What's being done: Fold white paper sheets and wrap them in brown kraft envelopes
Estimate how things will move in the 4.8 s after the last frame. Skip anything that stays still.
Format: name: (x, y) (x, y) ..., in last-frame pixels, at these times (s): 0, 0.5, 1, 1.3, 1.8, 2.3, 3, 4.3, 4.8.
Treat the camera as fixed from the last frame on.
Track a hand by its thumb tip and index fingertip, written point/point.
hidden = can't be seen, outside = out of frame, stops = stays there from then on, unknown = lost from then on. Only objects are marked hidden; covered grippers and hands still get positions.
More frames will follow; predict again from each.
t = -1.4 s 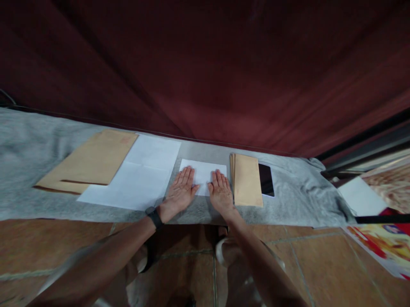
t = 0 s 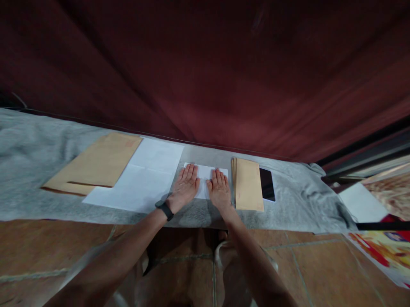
folded white paper sheet: (204, 182) (204, 182) (203, 176) (199, 172) (201, 179) (205, 185) (205, 184) (205, 179) (206, 179)
left hand: (197, 180)/(196, 168) (191, 181)/(189, 168) (188, 178)/(185, 164) (190, 185)/(185, 173) (178, 181)/(179, 170) (186, 195)/(193, 192) (188, 197)/(192, 195) (190, 183)/(190, 174) (192, 180)/(192, 175)
right hand: (209, 182)/(214, 171) (212, 186)/(220, 175) (198, 197)/(198, 181) (211, 189)/(204, 178) (215, 192)/(205, 187) (218, 194)/(214, 194) (219, 202)/(211, 198) (218, 188)/(224, 177) (218, 186)/(223, 176)

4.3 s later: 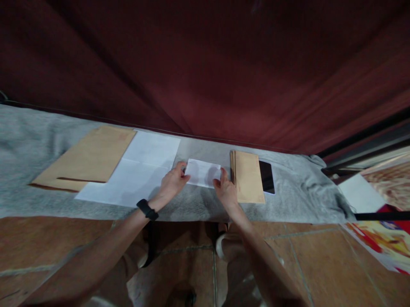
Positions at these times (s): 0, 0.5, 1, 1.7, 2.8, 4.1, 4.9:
left hand: (187, 177)/(187, 167) (189, 174)/(190, 169) (190, 175)/(190, 169) (189, 176)/(189, 168) (191, 180)/(199, 168) (199, 184)/(203, 170) (198, 183)/(199, 170)
right hand: (216, 182)/(222, 170) (216, 179)/(221, 169) (216, 177)/(222, 169) (216, 175)/(220, 169) (196, 180)/(197, 168) (209, 180)/(212, 168) (204, 187)/(211, 174)

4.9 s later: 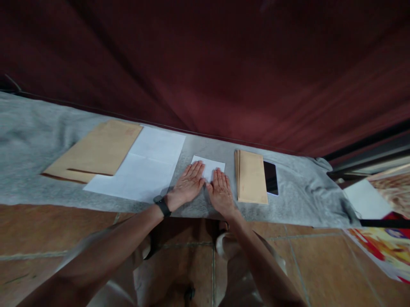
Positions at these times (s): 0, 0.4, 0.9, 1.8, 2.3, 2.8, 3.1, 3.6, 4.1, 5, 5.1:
folded white paper sheet: (208, 170) (208, 170) (206, 169) (204, 169) (208, 169) (206, 174) (203, 179) (206, 161) (201, 174) stops
left hand: (202, 180)/(204, 167) (202, 177)/(201, 164) (216, 199)/(220, 187) (214, 186)/(219, 174) (201, 171)/(201, 159) (194, 170)/(193, 158) (192, 169)/(192, 157) (200, 166)/(198, 162) (194, 166)/(192, 162) (207, 176)/(208, 166) (212, 181)/(210, 168)
right hand: (208, 185)/(215, 172) (213, 185)/(219, 174) (213, 178)/(213, 171) (215, 171)/(214, 165) (218, 173)/(218, 162) (218, 173)/(220, 164) (216, 179)/(214, 178) (212, 172)/(212, 173) (216, 173)/(216, 176) (205, 184)/(204, 171) (206, 185)/(204, 171)

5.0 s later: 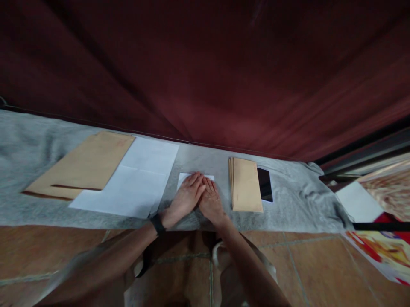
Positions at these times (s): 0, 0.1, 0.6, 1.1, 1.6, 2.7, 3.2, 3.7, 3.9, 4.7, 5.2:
left hand: (201, 186)/(202, 176) (206, 191)/(204, 178) (202, 194)/(192, 178) (195, 193)/(187, 178) (190, 195)/(193, 180) (200, 204)/(204, 188) (192, 194)/(193, 179) (191, 194)/(186, 179) (188, 194)/(184, 179) (194, 211)/(192, 192) (191, 209)/(186, 190)
right hand: (199, 194)/(198, 181) (200, 195)/(199, 181) (204, 193)/(208, 179) (208, 192)/(212, 180) (195, 195)/(195, 183) (192, 190)/(192, 180) (198, 191)/(201, 179) (206, 194)/(213, 181) (208, 196)/(215, 183) (201, 205)/(204, 189) (206, 202)/(210, 187)

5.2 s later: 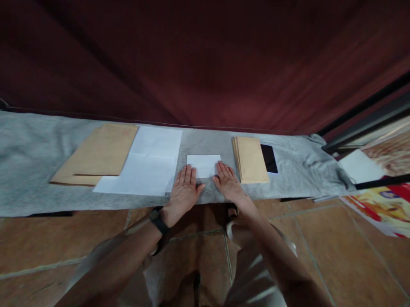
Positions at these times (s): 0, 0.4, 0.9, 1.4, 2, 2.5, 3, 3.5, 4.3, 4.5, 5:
left hand: (202, 185)/(194, 169) (198, 180)/(193, 168) (205, 184)/(203, 170) (198, 178)/(194, 164) (203, 173)/(203, 161) (195, 170)/(191, 159) (191, 167)/(186, 154) (194, 157)/(192, 151) unknown
right hand: (214, 178)/(217, 165) (220, 171)/(222, 162) (204, 175)/(205, 164) (210, 172)/(215, 160) (209, 173)/(209, 162) (214, 173)/(217, 161) (214, 173)/(217, 161) (212, 169)/(208, 160) (223, 164)/(223, 162) (221, 168)/(220, 163) (221, 170)/(222, 163)

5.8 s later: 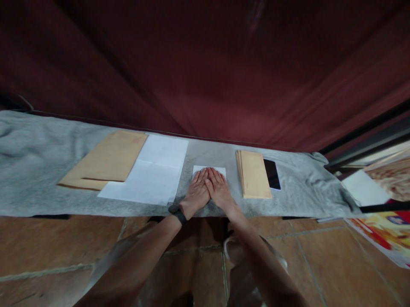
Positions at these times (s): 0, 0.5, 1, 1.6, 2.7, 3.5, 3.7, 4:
left hand: (210, 187)/(213, 174) (208, 183)/(210, 171) (205, 183)/(201, 170) (201, 184)/(197, 170) (213, 191)/(213, 177) (213, 193)/(209, 176) (213, 193)/(208, 176) unknown
right hand: (207, 181)/(208, 170) (210, 179)/(212, 171) (215, 182)/(221, 171) (221, 183)/(226, 172) (220, 184)/(224, 173) (225, 185)/(227, 174) (221, 185)/(224, 172) (213, 188)/(214, 177)

